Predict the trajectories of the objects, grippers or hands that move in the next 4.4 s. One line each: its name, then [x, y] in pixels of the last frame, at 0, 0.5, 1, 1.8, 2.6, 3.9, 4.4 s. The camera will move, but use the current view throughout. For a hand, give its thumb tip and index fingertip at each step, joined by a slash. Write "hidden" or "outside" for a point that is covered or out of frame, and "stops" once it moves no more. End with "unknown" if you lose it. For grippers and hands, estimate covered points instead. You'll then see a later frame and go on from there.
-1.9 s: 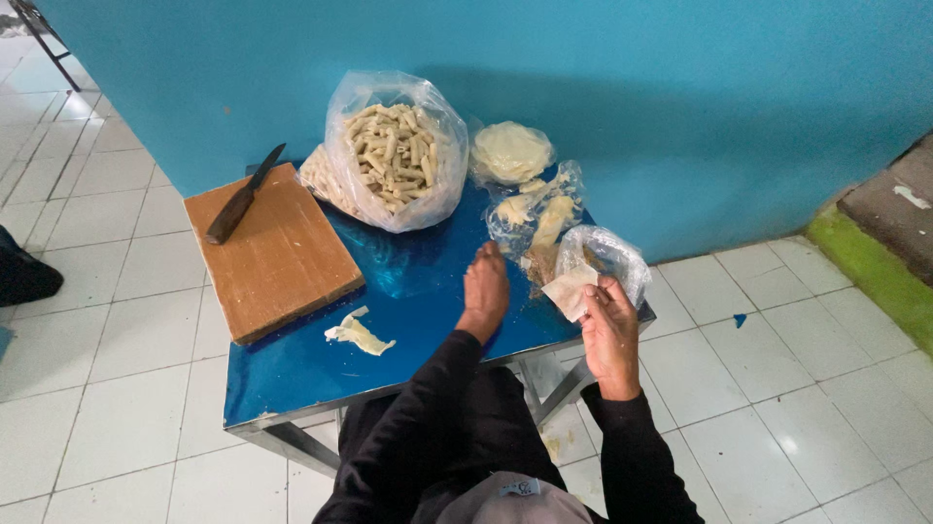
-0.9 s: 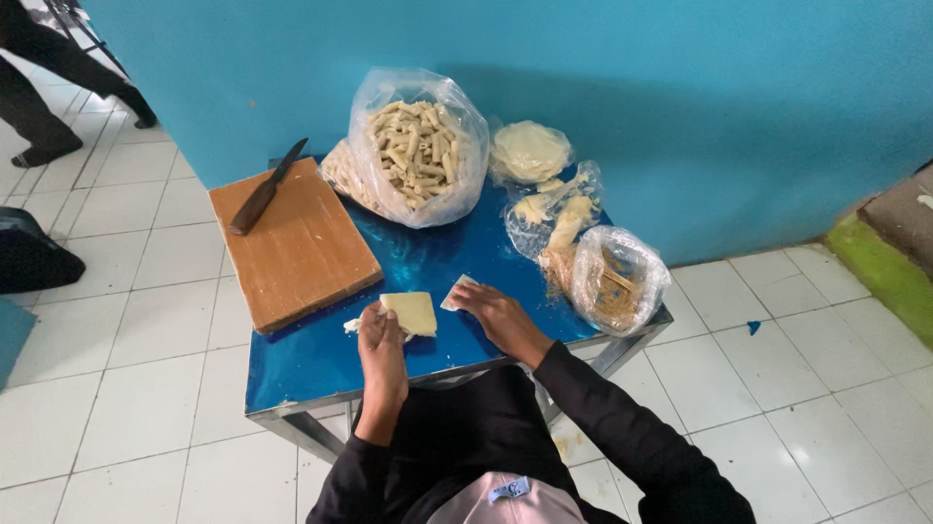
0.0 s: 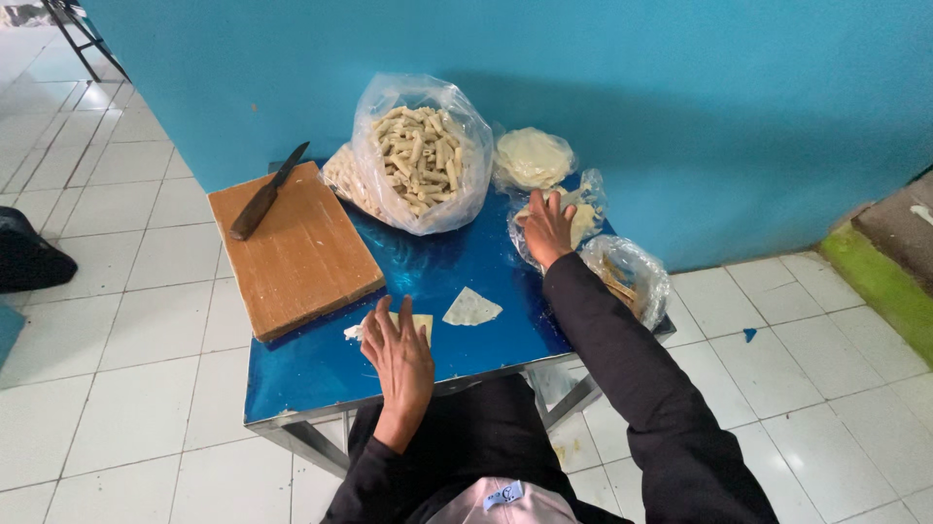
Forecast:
left hand: [421, 328]/[407, 299] [457, 334]/[455, 312] [465, 318]/[448, 303] [454, 313]/[449, 298] [456, 315]/[443, 291] [465, 319]/[471, 311] [463, 306]/[463, 306]
right hand: [517, 218]/[527, 222] [509, 292]/[475, 287] [496, 303]/[470, 291] [612, 294]/[603, 292] [517, 300]/[520, 296] [492, 322]/[489, 303] [478, 302]/[484, 300]

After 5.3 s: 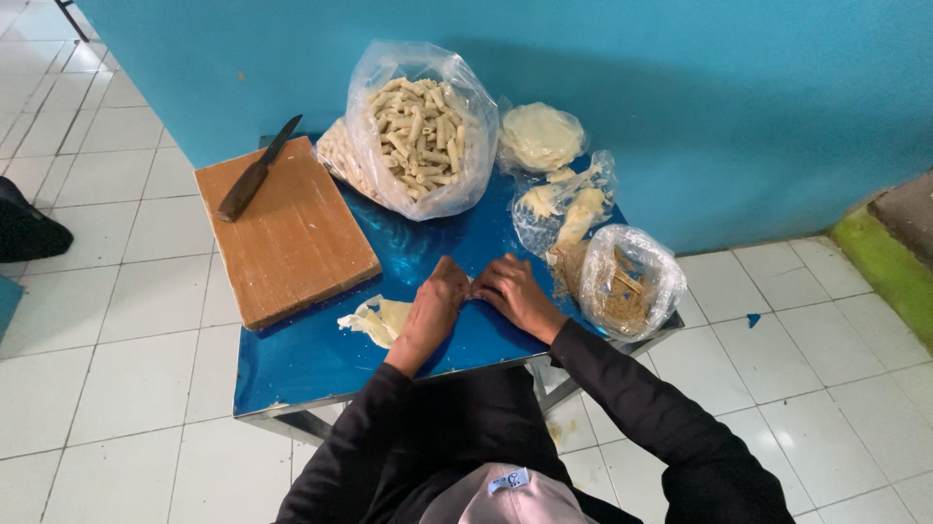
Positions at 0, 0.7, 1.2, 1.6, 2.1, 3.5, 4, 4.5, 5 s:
small stack of pastry wrappers: [397, 316] [397, 316] [397, 316] [397, 316] [400, 307] [423, 303] [391, 314] [373, 314] [373, 314]
left hand: [460, 291]/[462, 291] [457, 285]/[458, 282] [403, 302]/[386, 297] [400, 304]/[388, 298] [397, 281]/[388, 277] [400, 300]/[400, 303] [392, 305]/[376, 292] [438, 309]/[426, 297] [440, 307]/[426, 297]
right hand: [476, 293]/[475, 292] [489, 297]/[473, 282] [473, 279]/[459, 249] [470, 290]/[459, 250] [457, 191]/[455, 156] [492, 279]/[486, 280] [446, 313]/[446, 301] [539, 212]/[550, 216] [491, 286]/[457, 279]

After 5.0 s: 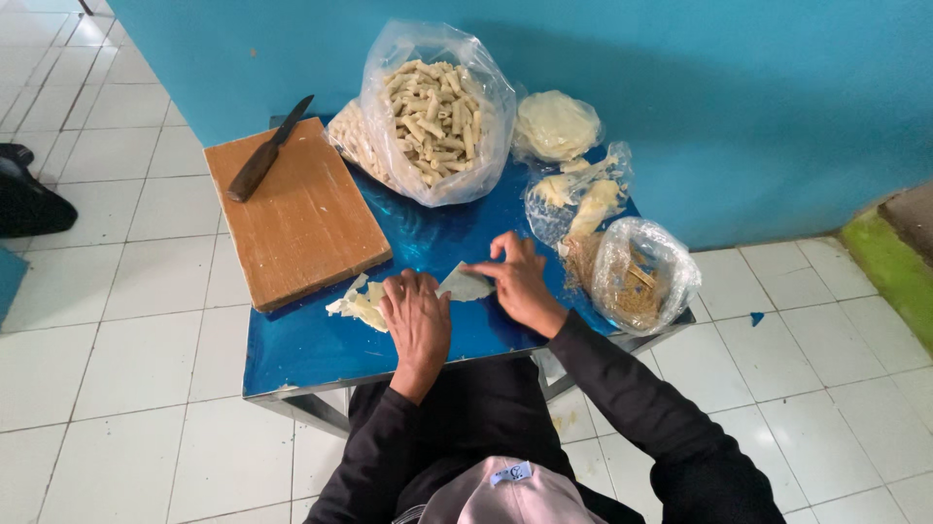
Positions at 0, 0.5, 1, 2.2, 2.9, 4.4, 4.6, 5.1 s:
left hand: [449, 295]/[434, 285] [447, 296]/[435, 285] [441, 287]/[442, 278] [452, 284]/[446, 265] [453, 284]/[454, 266] [463, 295]/[462, 282] stops
right hand: [500, 276]/[466, 268] [489, 277]/[464, 265] [634, 283]/[622, 286] [479, 293]/[459, 287] [510, 318]/[481, 305] [474, 274]/[477, 271] [474, 275]/[475, 275] [468, 290]/[467, 282]

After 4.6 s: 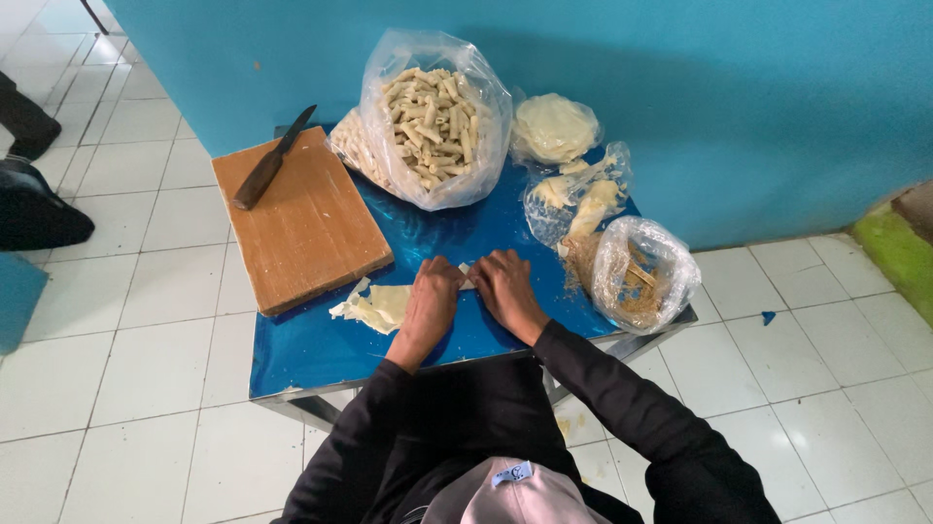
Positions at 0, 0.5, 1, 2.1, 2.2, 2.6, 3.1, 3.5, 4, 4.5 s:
small stack of pastry wrappers: [389, 303] [389, 303] [389, 303] [389, 303] [389, 303] [389, 303] [389, 303] [389, 303] [399, 293] [436, 292]
thin triangular pastry wrapper: [465, 277] [463, 281] [465, 276] [463, 272] [464, 271] [464, 272] [460, 265] [441, 288] hidden hidden
left hand: [458, 281]/[459, 282] [458, 290]/[459, 288] [460, 289]/[460, 278] [453, 280]/[455, 266] [454, 277]/[456, 265] [455, 279]/[454, 268] [421, 278]/[418, 260] [381, 303]/[367, 292] [395, 284]/[388, 281] [441, 290]/[420, 280]
right hand: [476, 278]/[478, 278] [470, 292]/[470, 285] [470, 281]/[472, 277] [474, 275]/[470, 266] [476, 277]/[473, 268] [472, 274]/[471, 271] [484, 270]/[462, 262] [451, 292]/[435, 273] [403, 306]/[411, 281] [460, 289]/[449, 291]

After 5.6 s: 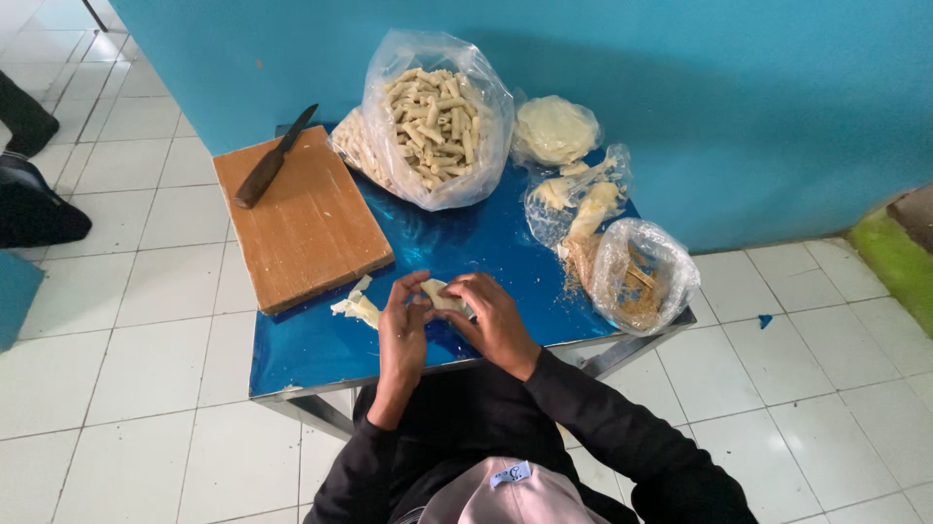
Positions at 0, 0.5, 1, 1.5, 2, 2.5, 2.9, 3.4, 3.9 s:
small stack of pastry wrappers: [442, 297] [454, 310] [449, 298] [455, 299] [461, 301] [452, 295] [445, 291] [441, 297] [420, 303]
thin torn pastry wrapper: hidden hidden hidden [457, 294] [497, 292] [500, 256] [477, 300] [477, 296] [469, 301]
left hand: [419, 302]/[427, 276] [453, 302]/[439, 284] [463, 309]/[447, 298] [433, 303]/[430, 293] [414, 295]/[406, 287] [436, 293]/[430, 292] [437, 292]/[427, 277] [465, 298]/[451, 278] [409, 298]/[409, 279]
right hand: [444, 313]/[448, 294] [471, 299]/[462, 299] [470, 304]/[458, 299] [488, 291]/[480, 291] [522, 286]/[510, 279] [509, 274]/[503, 262] [489, 285]/[474, 287] [479, 282]/[480, 280] [471, 317]/[480, 292]

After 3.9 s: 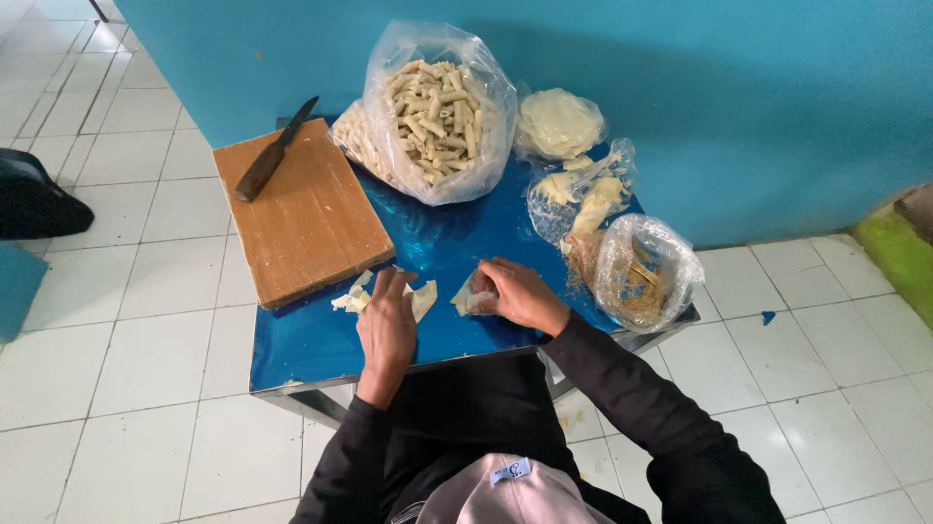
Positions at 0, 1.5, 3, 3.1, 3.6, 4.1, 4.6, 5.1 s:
thin torn pastry wrapper: [471, 297] [489, 292] stops
left hand: [410, 293]/[410, 274] [477, 303]/[471, 284] [466, 299]/[451, 285] [467, 302]/[450, 289] [468, 303]/[459, 288] [474, 295]/[467, 277] [482, 311]/[478, 280] [486, 314]/[480, 287]
right hand: [472, 313]/[482, 288] [551, 200]/[537, 202] [656, 307]/[645, 304] [636, 306]/[637, 309] [615, 268]/[619, 268] [487, 299]/[479, 292] [526, 316]/[502, 303] [513, 298]/[516, 293]

